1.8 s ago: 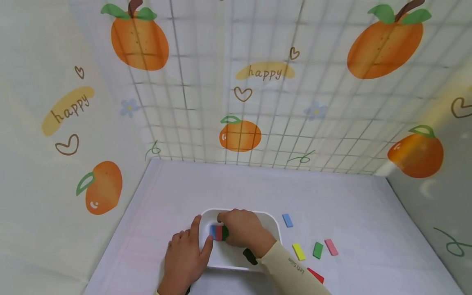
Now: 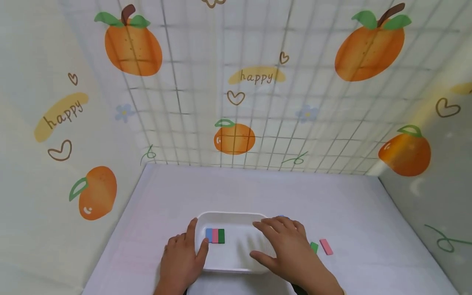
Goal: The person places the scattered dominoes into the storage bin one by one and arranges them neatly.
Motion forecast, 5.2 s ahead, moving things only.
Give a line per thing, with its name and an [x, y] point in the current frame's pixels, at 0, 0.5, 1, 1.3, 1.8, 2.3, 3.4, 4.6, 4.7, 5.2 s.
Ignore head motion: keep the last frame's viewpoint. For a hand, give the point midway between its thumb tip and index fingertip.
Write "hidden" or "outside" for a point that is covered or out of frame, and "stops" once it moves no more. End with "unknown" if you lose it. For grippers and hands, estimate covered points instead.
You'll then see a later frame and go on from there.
yellow domino: [294, 252] [294, 252] [294, 252] [294, 252] [294, 254] [295, 256] [295, 257] [282, 234] [278, 234] [253, 222]
right hand: [267, 235] [293, 244] [303, 250] [304, 252] [305, 250] [305, 252] [306, 254] [294, 231] [290, 229] [265, 219]

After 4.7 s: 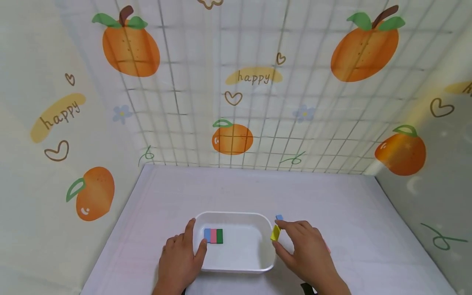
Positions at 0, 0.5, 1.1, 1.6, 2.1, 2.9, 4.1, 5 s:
yellow domino: [276, 233] [251, 222] [227, 209] [218, 222] [222, 228] [227, 236] stops
right hand: [288, 228] [263, 219] [241, 206] [233, 218] [237, 223] [242, 230] [238, 229] [265, 220]

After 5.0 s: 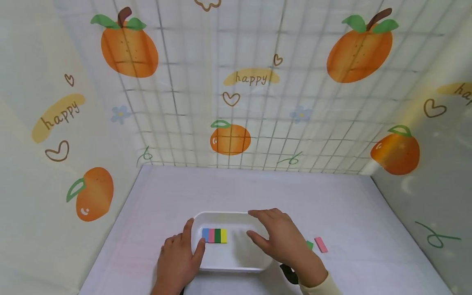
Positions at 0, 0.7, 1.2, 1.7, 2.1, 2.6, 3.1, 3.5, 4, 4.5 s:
right hand: [262, 219] [300, 236] [310, 242] [313, 246] [319, 245] stops

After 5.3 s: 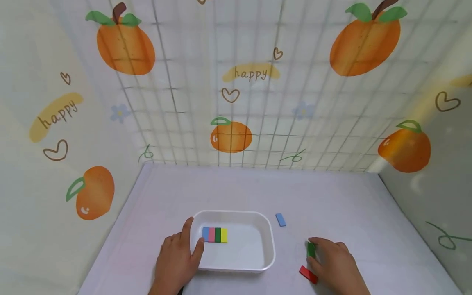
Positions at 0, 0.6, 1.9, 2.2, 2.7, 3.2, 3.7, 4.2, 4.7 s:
green domino: [311, 250] [311, 250] [311, 248] [309, 246] [306, 235] [281, 213] [252, 199] [243, 195] [237, 202]
right hand: [320, 249] [321, 247] [318, 245] [318, 244] [315, 232] [292, 210] [265, 195] [255, 191] [249, 199]

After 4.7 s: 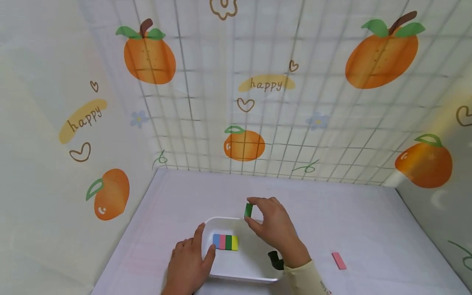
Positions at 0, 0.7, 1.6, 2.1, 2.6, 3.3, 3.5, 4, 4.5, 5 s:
green domino: [249, 211] [238, 224] [243, 242] [241, 243] stops
right hand: [261, 208] [251, 223] [255, 236] [254, 238] [253, 239] [252, 237] [251, 237] [253, 235] [276, 238] [309, 251]

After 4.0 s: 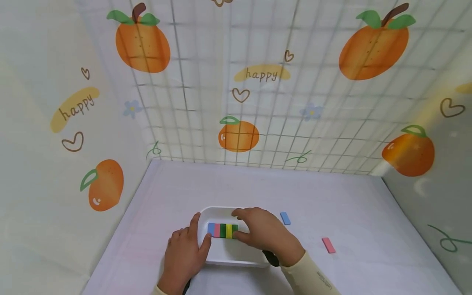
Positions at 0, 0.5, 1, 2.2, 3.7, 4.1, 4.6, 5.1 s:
red domino: hidden hidden hidden [309, 270] [309, 263] [308, 262] [306, 259] [305, 257]
right hand: [248, 222] [270, 224] [301, 236] [315, 256] [320, 258] [319, 256] [316, 254] [314, 251]

